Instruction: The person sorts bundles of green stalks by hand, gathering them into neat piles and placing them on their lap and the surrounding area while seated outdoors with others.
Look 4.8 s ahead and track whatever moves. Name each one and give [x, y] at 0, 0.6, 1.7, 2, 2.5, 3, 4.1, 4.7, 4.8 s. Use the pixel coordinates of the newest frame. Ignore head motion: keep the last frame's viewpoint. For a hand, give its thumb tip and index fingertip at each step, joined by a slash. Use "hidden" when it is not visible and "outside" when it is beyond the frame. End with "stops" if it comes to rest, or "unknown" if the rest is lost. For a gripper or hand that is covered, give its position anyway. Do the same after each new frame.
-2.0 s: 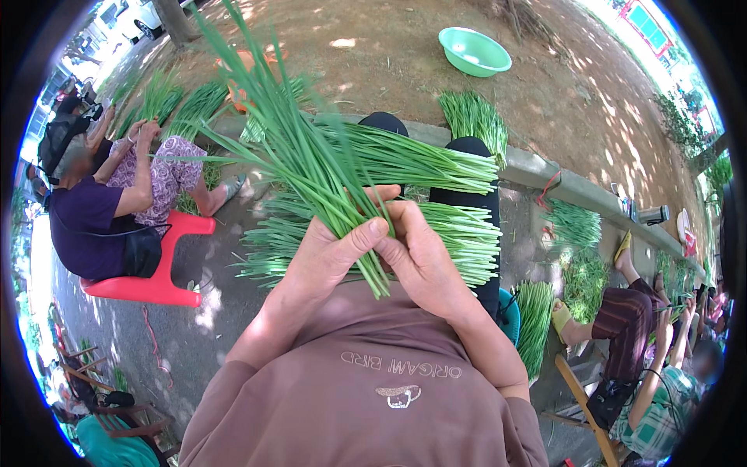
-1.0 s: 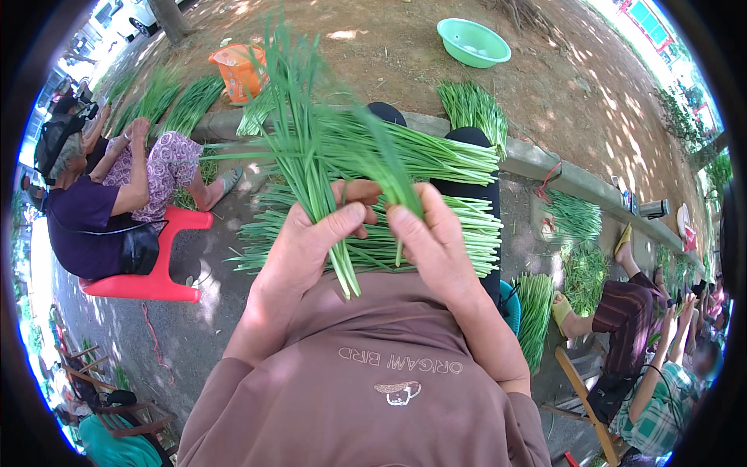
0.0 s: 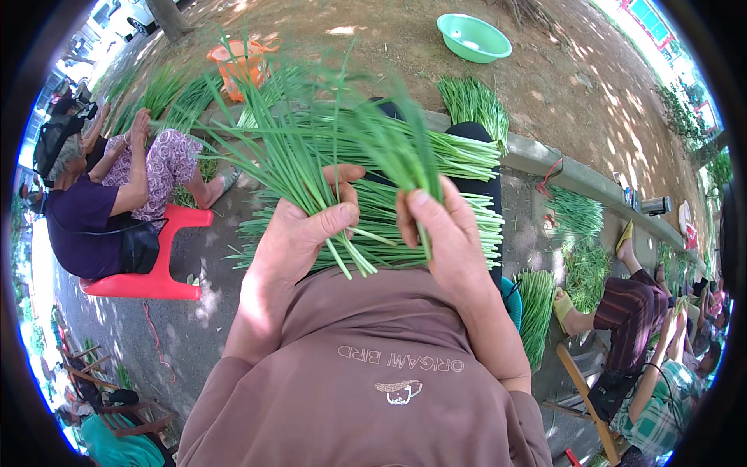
bunch of green chives: [327, 158] [329, 163] [340, 157] [361, 152] [352, 149] [339, 152] [392, 209] hidden hidden
left hand: [355, 209]/[360, 176] [369, 216]/[366, 186] [374, 218]/[374, 200] [365, 215]/[367, 193] [352, 189]/[368, 179] [343, 192]/[382, 159] [245, 167]/[231, 155] [428, 240]/[431, 184] [432, 243]/[430, 194]
right hand: [416, 193]/[401, 196] [370, 230]/[377, 201] [353, 248]/[383, 200] [388, 213]/[395, 192] [382, 214]/[390, 191] [358, 234]/[368, 191] [466, 240]/[472, 209] [434, 247]/[448, 208] [442, 243]/[452, 203]

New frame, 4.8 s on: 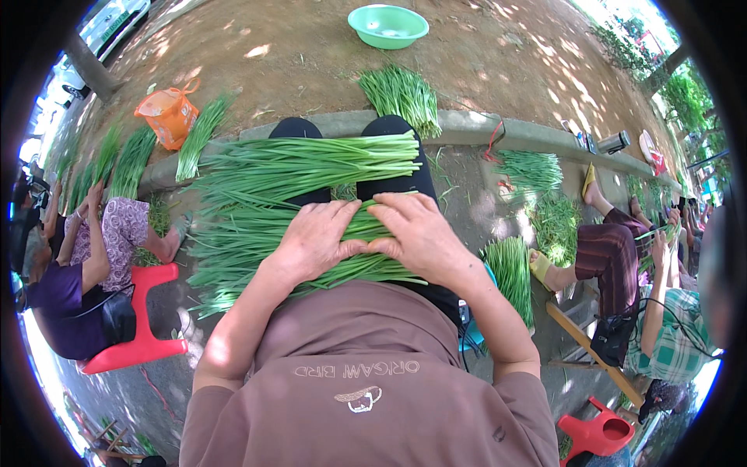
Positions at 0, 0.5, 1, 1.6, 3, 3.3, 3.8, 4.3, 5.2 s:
thick bunch of green chives: [309, 163] [289, 167] [330, 83] [236, 162] [188, 200] [176, 201] [170, 204] [182, 202] [185, 197]
handful of green chives: hidden hidden hidden hidden hidden [329, 152] [289, 168] [277, 202] [277, 203]
left hand: [368, 250]/[355, 200] [371, 250]/[357, 205] [373, 247]/[359, 205] [259, 215]/[306, 159] [273, 248]/[253, 209] [265, 240]/[242, 203] [262, 242]/[243, 205] [273, 247]/[250, 207] [271, 251]/[258, 203]
right hand: [375, 248]/[375, 205] [376, 190]/[358, 131] [362, 133]/[366, 124] [285, 259]/[268, 253] [301, 263]/[302, 247] [321, 231]/[323, 216] [320, 229]/[312, 229] [293, 258]/[301, 238] [294, 265]/[307, 244]

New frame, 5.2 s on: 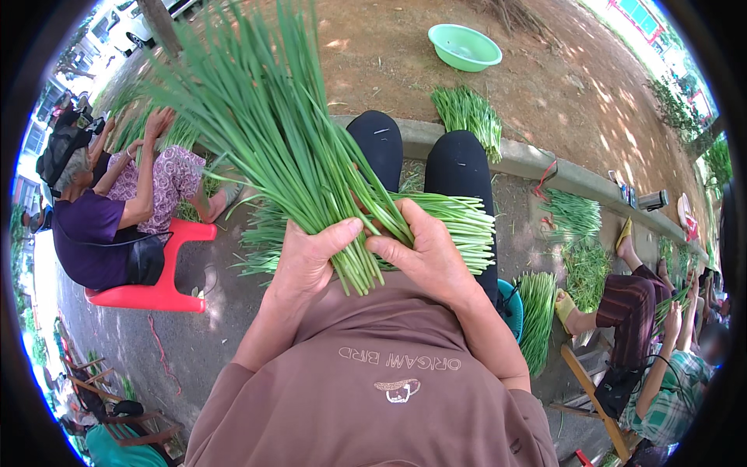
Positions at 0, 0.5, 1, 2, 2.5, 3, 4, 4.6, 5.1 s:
thick bunch of green chives: [280, 152] [268, 168] [265, 165] [264, 165] [261, 160] [264, 168] [256, 159] stops
handful of green chives: [368, 181] [418, 137] [356, 169] [403, 144] [350, 159] [435, 141] [355, 163] [354, 164] [406, 136]
left hand: [359, 220]/[350, 176] [327, 202]/[313, 160] [337, 208]/[334, 173] [343, 207]/[330, 174] [352, 214]/[342, 179] [337, 206]/[317, 160] [359, 216]/[340, 178] [353, 206]/[334, 172] [348, 206]/[329, 165]
right hand: [372, 239]/[385, 224] [417, 205]/[406, 202] [380, 237]/[381, 222] [409, 219]/[404, 210] [379, 226]/[385, 213] [420, 222]/[402, 201] [366, 249]/[370, 210] [374, 243]/[376, 209] [397, 223]/[399, 191]

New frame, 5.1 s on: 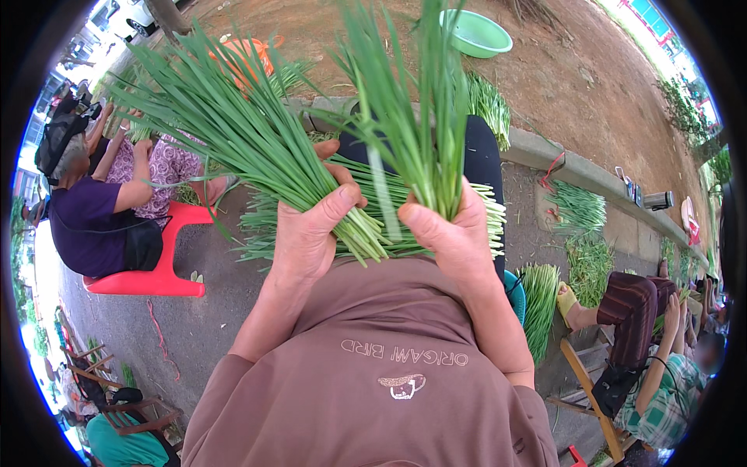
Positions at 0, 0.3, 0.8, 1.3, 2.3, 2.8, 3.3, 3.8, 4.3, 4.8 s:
thick bunch of green chives: [257, 140] [253, 140] [255, 136] [189, 176] [186, 184] [179, 207] [186, 203] [177, 204] [176, 167] [193, 148]
handful of green chives: [420, 117] [375, 129] [358, 132] [386, 90] [365, 56] [384, 150] [386, 158] [374, 154] hidden hidden
left hand: [355, 190]/[335, 145] [355, 192]/[336, 150] [378, 206]/[360, 167] [269, 171]/[249, 142] [261, 182]/[237, 146] [257, 211]/[223, 162] [264, 211]/[230, 160] [257, 206]/[222, 157] [259, 174]/[237, 141] [277, 168]/[260, 140]
right hand: [408, 209]/[410, 175] [388, 212]/[399, 186] [379, 219]/[386, 191] [452, 150]/[450, 139] [431, 95]/[431, 87] [448, 173]/[450, 165] [461, 186]/[456, 160] [429, 162]/[439, 153] [370, 169]/[372, 167] [375, 176]/[365, 170]

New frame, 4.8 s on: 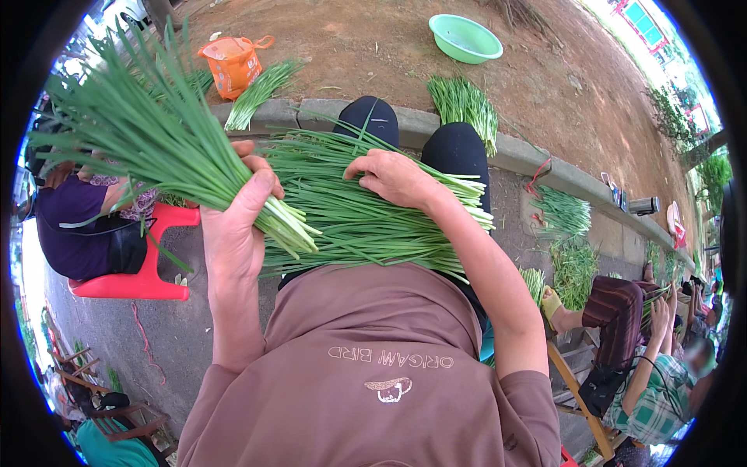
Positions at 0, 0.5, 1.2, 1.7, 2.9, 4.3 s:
thick bunch of green chives: [181, 152] [280, 131] [218, 124] [149, 150] [246, 142] [248, 143]
small handful of green chives: hidden hidden hidden hidden [327, 137] [356, 126]
left hand: [268, 174]/[250, 145] [326, 176]/[322, 155] [308, 167]/[295, 137] [209, 150]/[195, 137] [352, 198]/[334, 149] [336, 207]/[322, 160]
right hand: [364, 182]/[354, 175] [374, 179]/[362, 175] [378, 192]/[364, 185] [428, 174]/[424, 164] [377, 220]/[381, 204] [379, 209]/[383, 197]

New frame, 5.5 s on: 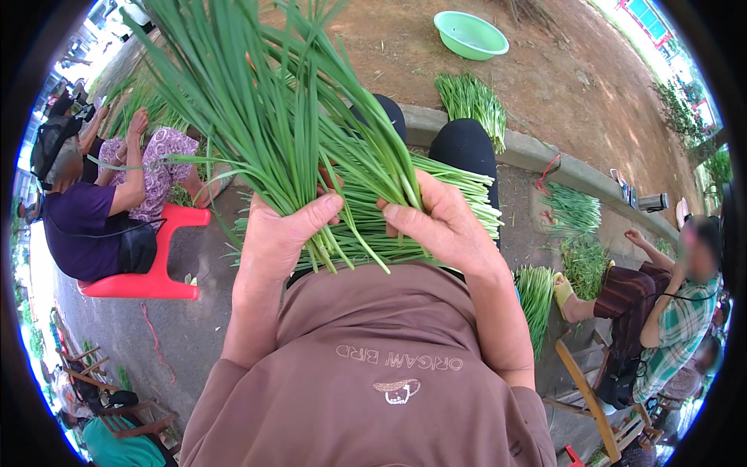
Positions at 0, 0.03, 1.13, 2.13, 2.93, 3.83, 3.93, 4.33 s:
thick bunch of green chives: [263, 134] [263, 134] [245, 139] [145, 196] [172, 187] [256, 118] [267, 109] [254, 129]
small handful of green chives: [362, 128] [362, 126] [344, 134] [387, 148] [387, 151] hidden hidden hidden
left hand: [341, 199]/[328, 169] [341, 198]/[328, 168] [322, 189]/[311, 150] [192, 167]/[167, 134] [214, 169]/[216, 140] [320, 169]/[317, 148] [323, 173]/[321, 153] [332, 161]/[323, 135]
right hand: [389, 213]/[380, 198] [390, 211]/[379, 195] [381, 210]/[370, 197] [459, 169]/[458, 153] [458, 160]/[460, 135] [399, 207]/[409, 179] [400, 212]/[415, 185] [411, 216]/[422, 187]

